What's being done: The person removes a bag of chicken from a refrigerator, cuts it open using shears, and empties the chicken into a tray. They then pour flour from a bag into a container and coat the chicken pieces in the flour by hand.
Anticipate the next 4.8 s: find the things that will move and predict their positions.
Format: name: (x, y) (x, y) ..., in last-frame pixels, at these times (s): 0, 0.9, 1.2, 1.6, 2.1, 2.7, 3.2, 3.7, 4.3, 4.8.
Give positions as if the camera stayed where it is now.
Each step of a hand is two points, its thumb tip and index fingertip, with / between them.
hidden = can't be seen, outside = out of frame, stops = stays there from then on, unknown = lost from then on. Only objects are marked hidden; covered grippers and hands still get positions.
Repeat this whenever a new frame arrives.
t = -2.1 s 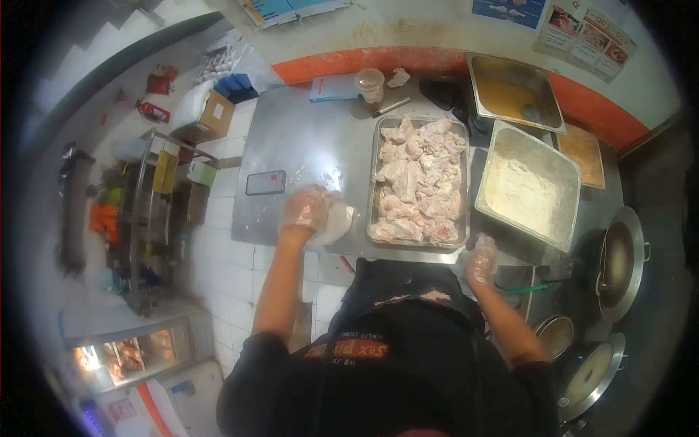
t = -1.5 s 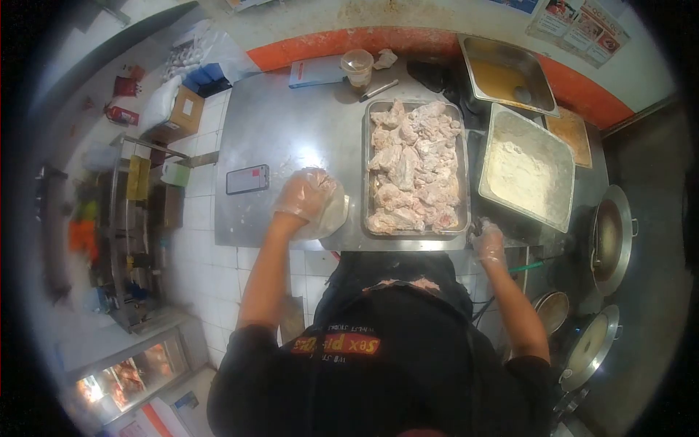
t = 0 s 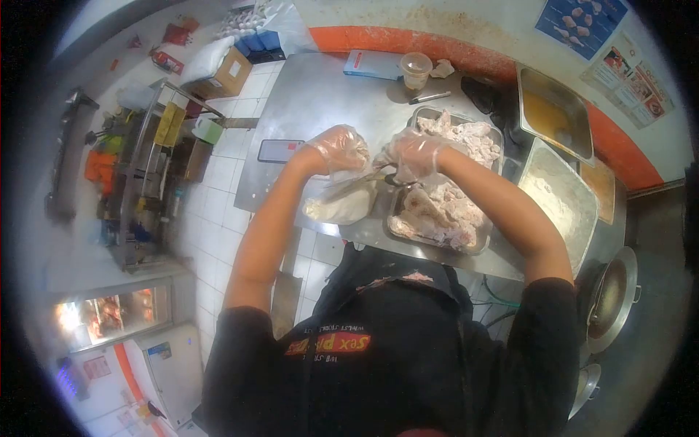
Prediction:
clear plastic bag of flour: (344, 200) (357, 194) (362, 196) (358, 199) (351, 197) (370, 195) (555, 248) (600, 210) (606, 196) (614, 198)
metal kitchen shears: (371, 177) (498, 281) (497, 269) (509, 265) (501, 264) stops
left hand: (363, 164)/(362, 159) (344, 193)/(339, 184) (347, 198)/(341, 186) (326, 186)/(325, 175) (332, 198)/(329, 182) (333, 196)/(336, 190) (551, 243)/(564, 243) (571, 190)/(572, 171) (562, 173)/(564, 170) (578, 182)/(581, 178)
right hand: (398, 178)/(389, 162) (498, 297)/(499, 286) (505, 282)/(510, 265) (508, 269)/(515, 258) (514, 253)/(520, 246) (418, 215)/(403, 224) (566, 247)/(545, 221) (615, 236)/(620, 221) (625, 226)/(631, 207) (629, 227)/(635, 206)

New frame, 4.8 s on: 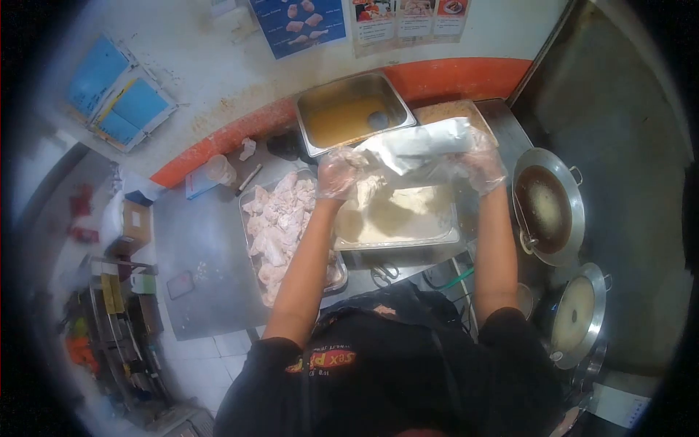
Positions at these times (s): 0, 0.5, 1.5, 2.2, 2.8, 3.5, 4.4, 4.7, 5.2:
clear plastic bag of flour: (413, 147) (409, 142) (391, 156) (414, 150) (403, 153) (425, 156) (433, 154) (423, 150) (400, 157)
left hand: (365, 167)/(365, 161) (352, 167)/(352, 163) (339, 173)/(337, 168) (354, 170)/(346, 166) (352, 172)/(349, 167) (371, 163)/(369, 158) (427, 93)/(430, 97) (424, 73)/(428, 80) (390, 91)/(394, 83)
right hand: (449, 158)/(447, 131) (446, 159)/(441, 129) (441, 171)/(435, 155) (445, 159)/(448, 136) (442, 156)/(442, 135) (462, 161)/(466, 141) (467, 158)/(452, 151) (429, 164)/(416, 155) (398, 185)/(383, 173)

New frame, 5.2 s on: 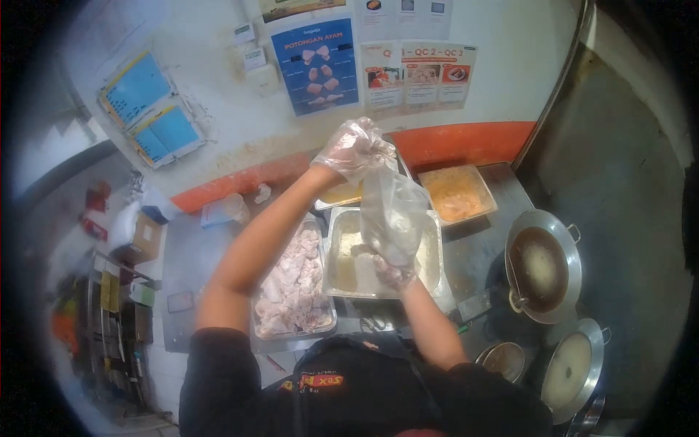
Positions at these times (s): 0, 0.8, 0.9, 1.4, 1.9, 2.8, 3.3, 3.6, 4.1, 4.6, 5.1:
clear plastic bag of flour: (391, 216) (276, 168) (274, 172) (281, 184) stops
raw chicken piece: hidden hidden hidden hidden hidden hidden hidden (267, 286) (267, 285) (269, 254) (328, 175)
raw chicken piece: hidden hidden hidden hidden hidden (298, 264) (308, 265) (306, 262) (311, 262) (305, 237) (351, 171)
left hand: (381, 158)/(385, 151) (264, 135)/(263, 132) (266, 143)/(264, 141) (255, 157)/(256, 156) (243, 238)/(232, 230) (268, 305)/(262, 296) (271, 296)/(267, 296) (258, 290)/(253, 282) (260, 294)/(258, 287) (255, 259)/(250, 244) (324, 170)/(320, 164)
right hand: (386, 241)/(375, 230) (437, 247)/(411, 255) (440, 248)/(416, 253) (412, 254)/(399, 255) (259, 282)/(260, 255) (288, 269)/(295, 260) (286, 271)/(293, 261) (288, 266)/(288, 255) (297, 267)/(297, 259) (285, 241)/(290, 231) (341, 166)/(343, 170)

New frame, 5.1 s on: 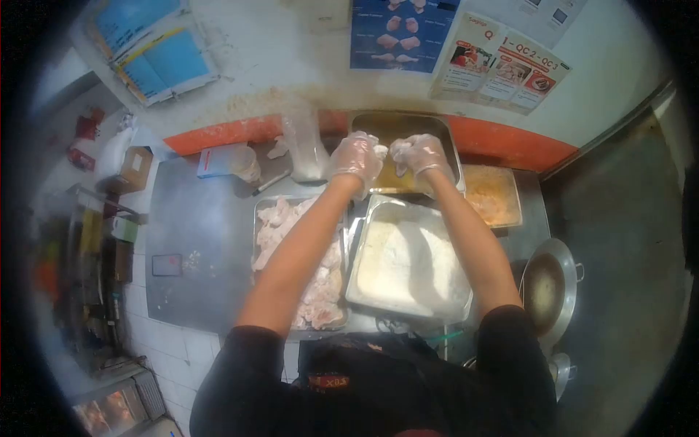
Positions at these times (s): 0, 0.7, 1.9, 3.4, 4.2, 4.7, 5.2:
raw chicken piece: (374, 151) (386, 142) hidden (395, 270) stops
raw chicken piece: (402, 153) (410, 141) (438, 258) stops
raw chicken piece: hidden hidden hidden (381, 164) (384, 183) hidden hidden
raw chicken piece: hidden hidden hidden (406, 166) (433, 181) hidden hidden
left hand: (376, 151)/(371, 139) (397, 141)/(393, 132) (292, 242)/(285, 229) (393, 156)/(384, 153) (401, 191)/(394, 179) (318, 246)/(319, 238) (282, 237)/(278, 232)
right hand: (400, 151)/(400, 157) (415, 140)/(414, 142) (319, 230)/(309, 216) (406, 156)/(416, 155) (448, 185)/(455, 180) (378, 242)/(377, 221) (331, 228)/(337, 221)

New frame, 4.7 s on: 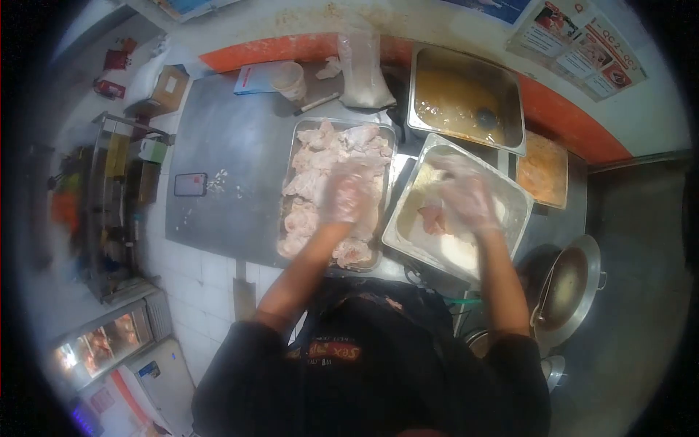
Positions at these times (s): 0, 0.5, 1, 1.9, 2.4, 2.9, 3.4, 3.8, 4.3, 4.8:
raw chicken piece: hidden (319, 158) (327, 155) (436, 101) (455, 74) (453, 110) hidden hidden hidden (443, 198)
raw chicken piece: hidden (378, 149) (371, 151) (465, 110) (483, 86) (489, 122) hidden hidden hidden (464, 200)
raw chicken piece: hidden hidden hidden hidden hidden hidden (324, 138) (310, 138) (322, 131) (441, 94)
raw chicken piece: hidden hidden hidden hidden hidden hidden (366, 140) (368, 141) (378, 132) (468, 102)
left hand: (361, 178)/(364, 169) (321, 163)/(316, 157) (331, 152)/(329, 141) (445, 94)/(442, 93) (468, 79)/(464, 76) (473, 123)/(476, 117) (374, 185)/(376, 172) (314, 144)/(317, 132) (325, 131)/(321, 130) (449, 96)/(445, 96)
right hand: (433, 187)/(434, 163) (376, 160)/(384, 154) (365, 154)/(373, 144) (471, 106)/(478, 109) (490, 84)/(497, 92) (505, 129)/(514, 137) (449, 183)/(453, 163) (361, 149)/(364, 141) (386, 133)/(390, 128) (465, 94)/(469, 95)

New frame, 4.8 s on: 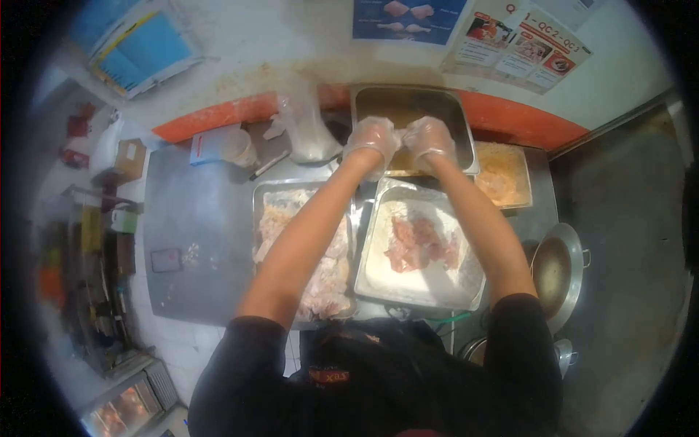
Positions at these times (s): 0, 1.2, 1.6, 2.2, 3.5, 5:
raw chicken piece: (384, 137) (412, 167) hidden hidden (404, 229) hidden
raw chicken piece: (412, 138) (440, 170) (415, 227) (415, 227) (415, 227) hidden
raw chicken piece: hidden hidden hidden (259, 254) (388, 134) (428, 241)
raw chicken piece: hidden hidden hidden (318, 221) (417, 137) (462, 230)
left hand: (392, 137)/(389, 136) (418, 180)/(421, 170) (365, 237)/(367, 215) (262, 253)/(261, 249) (402, 140)/(389, 131) (427, 236)/(420, 218)
right hand: (407, 132)/(412, 130) (455, 173)/(458, 167) (420, 216)/(420, 198) (323, 218)/(322, 213) (415, 140)/(420, 131) (466, 215)/(466, 197)

